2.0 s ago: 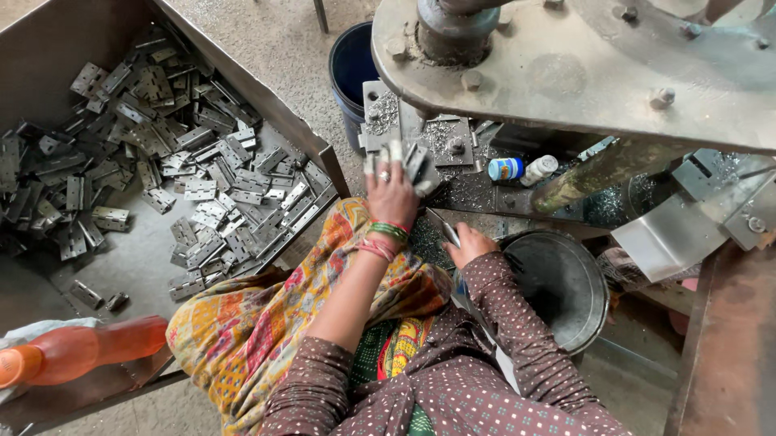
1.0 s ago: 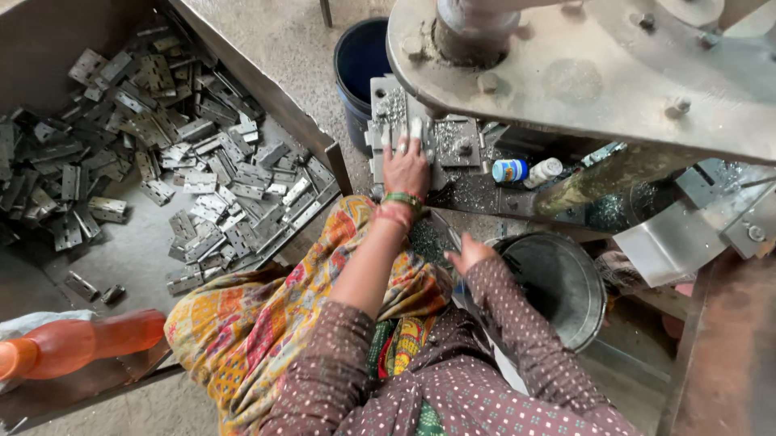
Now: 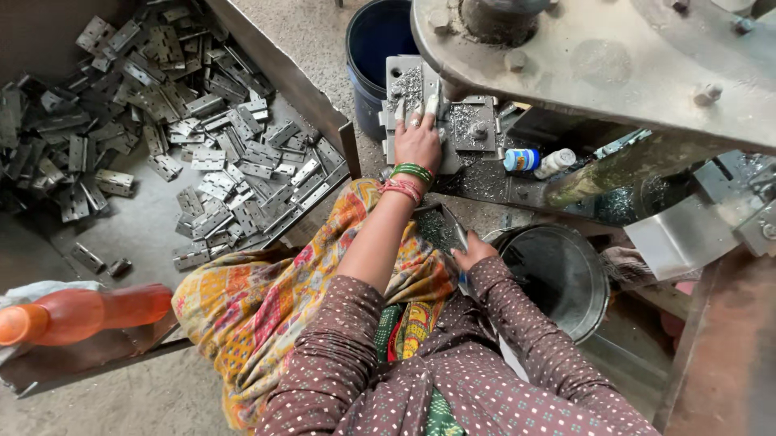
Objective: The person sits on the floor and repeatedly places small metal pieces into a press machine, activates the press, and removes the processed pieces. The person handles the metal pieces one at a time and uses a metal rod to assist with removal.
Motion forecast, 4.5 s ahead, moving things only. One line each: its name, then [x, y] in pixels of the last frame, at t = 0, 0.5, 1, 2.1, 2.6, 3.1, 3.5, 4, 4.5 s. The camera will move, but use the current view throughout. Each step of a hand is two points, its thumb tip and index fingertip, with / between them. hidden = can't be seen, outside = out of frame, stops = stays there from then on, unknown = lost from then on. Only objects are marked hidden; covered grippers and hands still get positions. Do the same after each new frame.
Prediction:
metal lever rod: [458, 233] [459, 236] [482, 219] [464, 221] [458, 219] [452, 235] [457, 232] [460, 223] [458, 224]
steel hinge: hidden hidden hidden [411, 137] [430, 135] [428, 116] [429, 104] stops
left hand: [434, 136]/[432, 138] [439, 138]/[438, 140] [289, 191]/[276, 172] [412, 148]/[410, 124] [439, 164]/[434, 162] [432, 156]/[429, 154] [432, 139]/[430, 140] [431, 137]/[428, 140] [430, 142]/[426, 145]
right hand: [454, 250]/[470, 236] [450, 247]/[464, 236] [482, 242]/[498, 220] [462, 241]/[479, 231] [456, 244]/[476, 232] [449, 249]/[464, 237] [452, 246]/[467, 240] stops

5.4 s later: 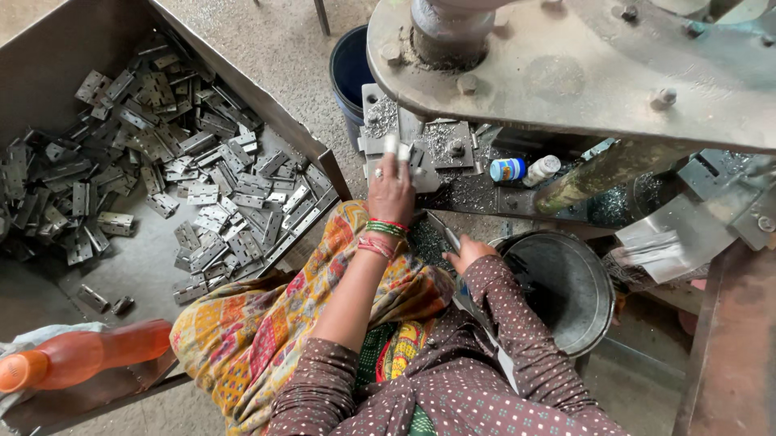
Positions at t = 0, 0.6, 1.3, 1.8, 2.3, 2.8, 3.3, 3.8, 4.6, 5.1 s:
metal lever rod: [449, 235] [451, 244] [450, 253] [451, 248] [458, 238] [463, 247] [481, 226] [481, 225] [454, 233] [454, 234]
steel hinge: [415, 160] [411, 144] [411, 127] [409, 121] stops
steel hinge: hidden hidden hidden hidden hidden hidden hidden [270, 224] [414, 166] [414, 147]
left hand: [407, 176]/[401, 155] [417, 168]/[416, 164] [415, 162]/[414, 158] [419, 156]/[416, 154] [419, 151]/[419, 151] [416, 166]/[416, 163] [284, 224]/[283, 221] [277, 234]/[273, 224] [431, 191]/[416, 174] [420, 174]/[418, 172]
right hand: [445, 256]/[464, 247] [449, 260]/[464, 257] [449, 266]/[462, 262] [450, 260]/[464, 258] [451, 257]/[470, 252] [451, 263]/[468, 261] [477, 247]/[499, 240] [477, 248]/[497, 240] [450, 253]/[471, 246] [449, 253]/[470, 246]

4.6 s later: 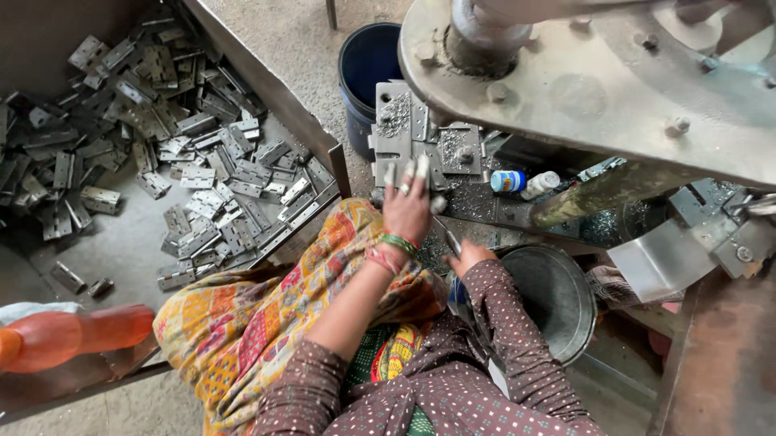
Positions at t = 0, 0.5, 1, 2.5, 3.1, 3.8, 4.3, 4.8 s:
metal lever rod: [450, 240] [449, 240] [450, 245] [448, 240] [446, 238] [442, 255] stops
steel hinge: [421, 171] [420, 151] [417, 129] [423, 184] [413, 162] [419, 140] [419, 130] [418, 122]
left hand: [435, 197]/[422, 179] [424, 179]/[421, 177] [419, 170]/[417, 171] [426, 204]/[429, 193] [411, 181]/[399, 161] [420, 175]/[418, 173] [420, 160]/[418, 157] [422, 158]/[418, 157]
right hand: [445, 259]/[465, 254] [443, 259]/[464, 254] [444, 261]/[463, 256] [440, 258]/[463, 252] [441, 258]/[460, 255] [440, 268]/[452, 259] [439, 267]/[451, 265] [438, 264]/[455, 260]

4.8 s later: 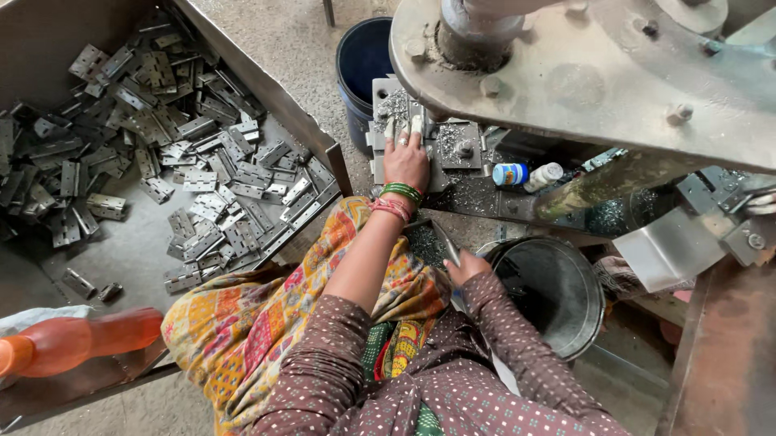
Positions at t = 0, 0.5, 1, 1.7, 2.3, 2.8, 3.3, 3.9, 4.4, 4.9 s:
metal lever rod: [450, 248] [459, 248] [482, 226] [477, 227] [458, 237] [450, 231] [448, 246] [445, 249] [451, 240] [452, 242]
steel hinge: hidden hidden hidden [235, 226] [394, 173] [417, 167] [417, 140] [416, 135] [415, 121] [415, 130]
left hand: [422, 153]/[419, 153] [416, 172]/[415, 156] [257, 229]/[255, 228] [244, 237]/[233, 232] [377, 190]/[378, 172] [421, 198]/[418, 189] [423, 168]/[418, 163] [420, 163]/[416, 154] [422, 152]/[418, 148] [423, 163]/[416, 163]
right hand: [443, 259]/[459, 255] [452, 259]/[467, 250] [476, 245]/[497, 241] [469, 244]/[488, 239] [449, 253]/[468, 251] [440, 253]/[465, 246] [446, 259]/[460, 257] stops

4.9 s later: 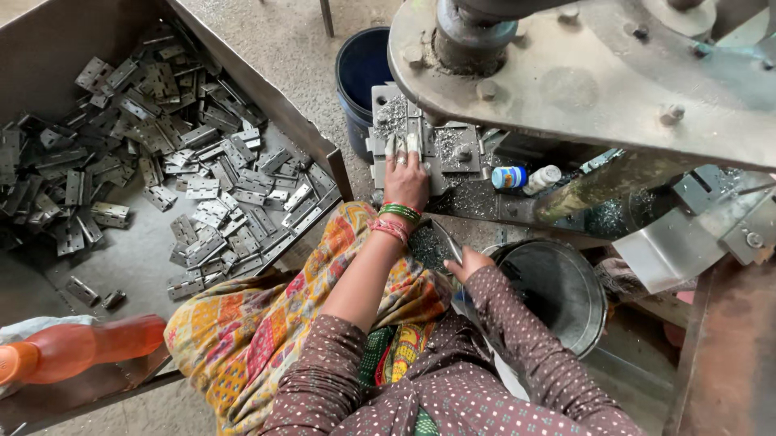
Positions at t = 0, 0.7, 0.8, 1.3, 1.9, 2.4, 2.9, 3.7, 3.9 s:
steel hinge: [415, 137] [415, 129] [415, 125] [415, 124] [420, 163] [421, 154] [423, 172] [417, 136] [417, 127]
left hand: [423, 169]/[416, 170] [417, 157]/[415, 155] [416, 156]/[415, 154] [415, 159]/[412, 159] [423, 195]/[419, 192] [421, 178]/[422, 170] [423, 199]/[421, 183] [420, 171]/[419, 169] [420, 159]/[419, 158]

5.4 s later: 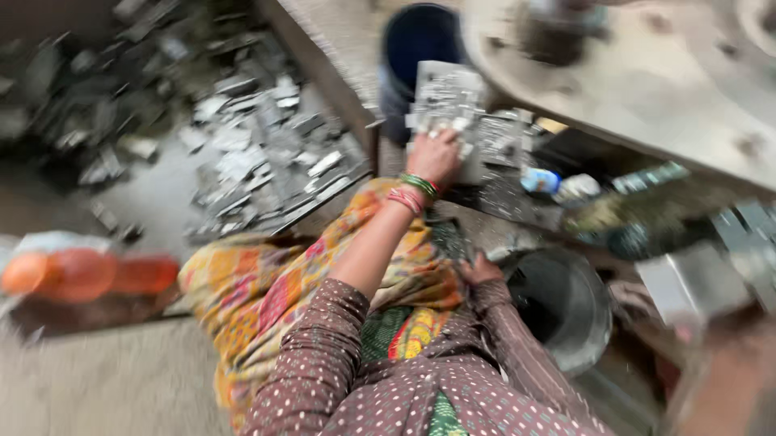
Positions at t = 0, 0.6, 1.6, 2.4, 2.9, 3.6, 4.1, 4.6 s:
metal lever rod: [467, 251] [503, 232] [481, 233] [466, 234] [460, 249] [462, 250] [464, 248] [467, 235]
steel hinge: hidden hidden [271, 134] [449, 156] [454, 127] [455, 119] [457, 111] [452, 149]
left hand: [457, 151]/[456, 148] [253, 194]/[248, 189] [270, 154]/[266, 132] [448, 188]/[446, 179] [451, 158]/[448, 155] [452, 150]/[450, 147] [452, 141]/[451, 140] [452, 181]/[451, 168]
right hand: [459, 258]/[476, 253] [494, 251]/[512, 250] [471, 248]/[489, 246] [455, 254]/[478, 249] [456, 259]/[469, 252] [457, 259]/[470, 258] [459, 257]/[471, 261] [458, 254]/[479, 251]

